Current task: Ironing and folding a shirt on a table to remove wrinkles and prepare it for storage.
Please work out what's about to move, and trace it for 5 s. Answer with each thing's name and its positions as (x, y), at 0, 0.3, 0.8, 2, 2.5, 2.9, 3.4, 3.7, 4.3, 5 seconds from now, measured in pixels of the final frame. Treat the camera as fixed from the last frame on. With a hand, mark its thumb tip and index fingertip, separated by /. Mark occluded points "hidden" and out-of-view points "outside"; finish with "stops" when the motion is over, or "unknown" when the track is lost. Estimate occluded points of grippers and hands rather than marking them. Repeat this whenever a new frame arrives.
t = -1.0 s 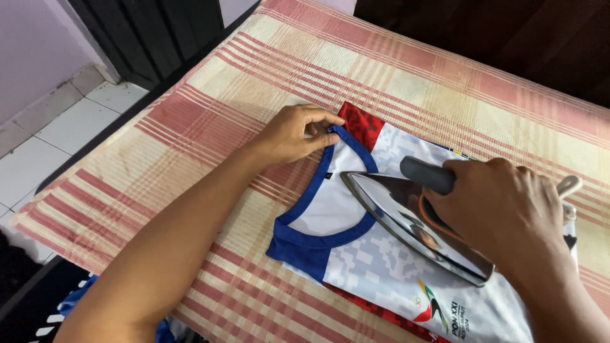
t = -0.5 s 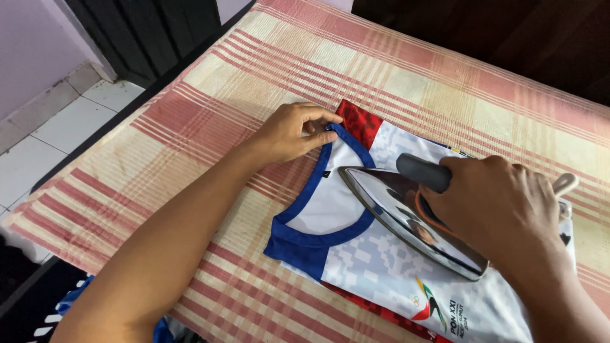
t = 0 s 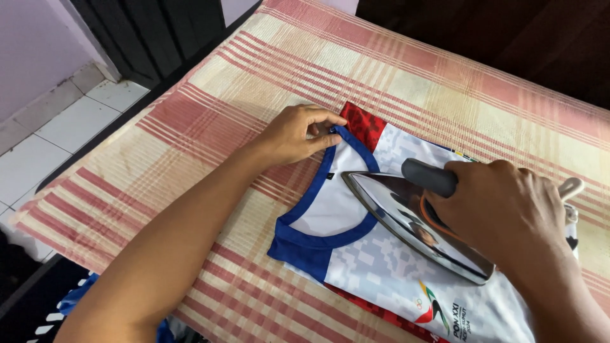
chrome clothes iron with dark handle: (430, 219) (430, 220) (429, 215) (430, 237) (428, 235) (485, 250) (523, 264) (543, 238) stops
left hand: (340, 142)/(345, 125) (341, 142)/(346, 125) (339, 142)/(346, 125) (339, 142)/(346, 124) (340, 142)/(348, 124) (341, 143)/(349, 124) (362, 160)/(370, 124) (384, 274)/(425, 227) (380, 273)/(419, 227) (379, 271)/(417, 227)
right hand: (435, 186)/(451, 205) (433, 186)/(451, 207) (432, 180)/(449, 198) (436, 225)/(448, 230) (438, 222)/(451, 227) (500, 238)/(519, 256) (535, 247)/(560, 261) (578, 210)/(575, 222) (576, 210)/(578, 221) (583, 208)/(578, 222)

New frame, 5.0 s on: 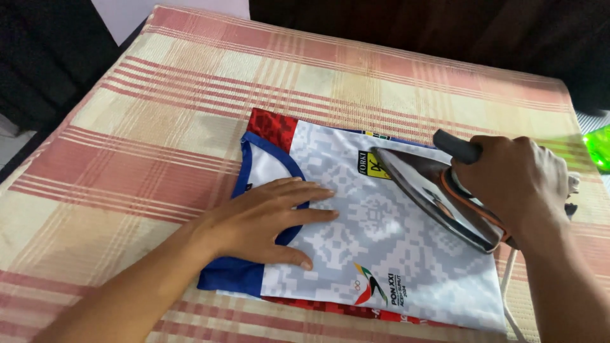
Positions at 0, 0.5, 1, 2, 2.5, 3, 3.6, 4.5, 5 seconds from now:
chrome clothes iron with dark handle: (445, 192) (444, 192) (431, 196) (408, 259) (571, 215) outside outside stops
left hand: (310, 268)/(337, 215) (309, 266)/(336, 214) (308, 270)/(333, 220) (308, 262)/(331, 209) (308, 263)/(335, 212) (309, 261)/(338, 213) (311, 262)/(339, 212) (352, 337)/(379, 281) (333, 316)/(364, 280)
right hand: (467, 159)/(469, 171) (467, 157)/(470, 168) (451, 164)/(458, 172) (437, 273)/(413, 259) (596, 191)/outside outside outside outside (485, 284)/(517, 249)

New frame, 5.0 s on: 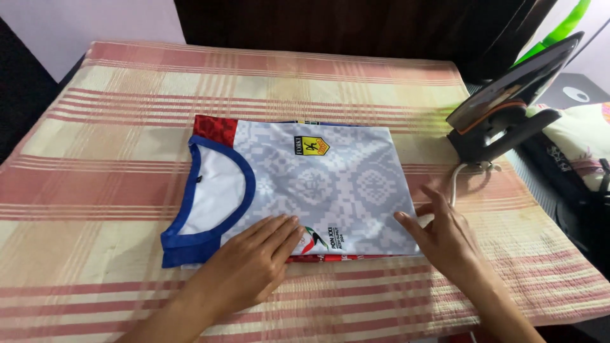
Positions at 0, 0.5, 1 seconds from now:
left hand: (285, 268)/(303, 231) (275, 258)/(300, 231) (262, 260)/(286, 229)
right hand: (400, 218)/(421, 189) (401, 197)/(403, 195) (396, 196)/(407, 201)

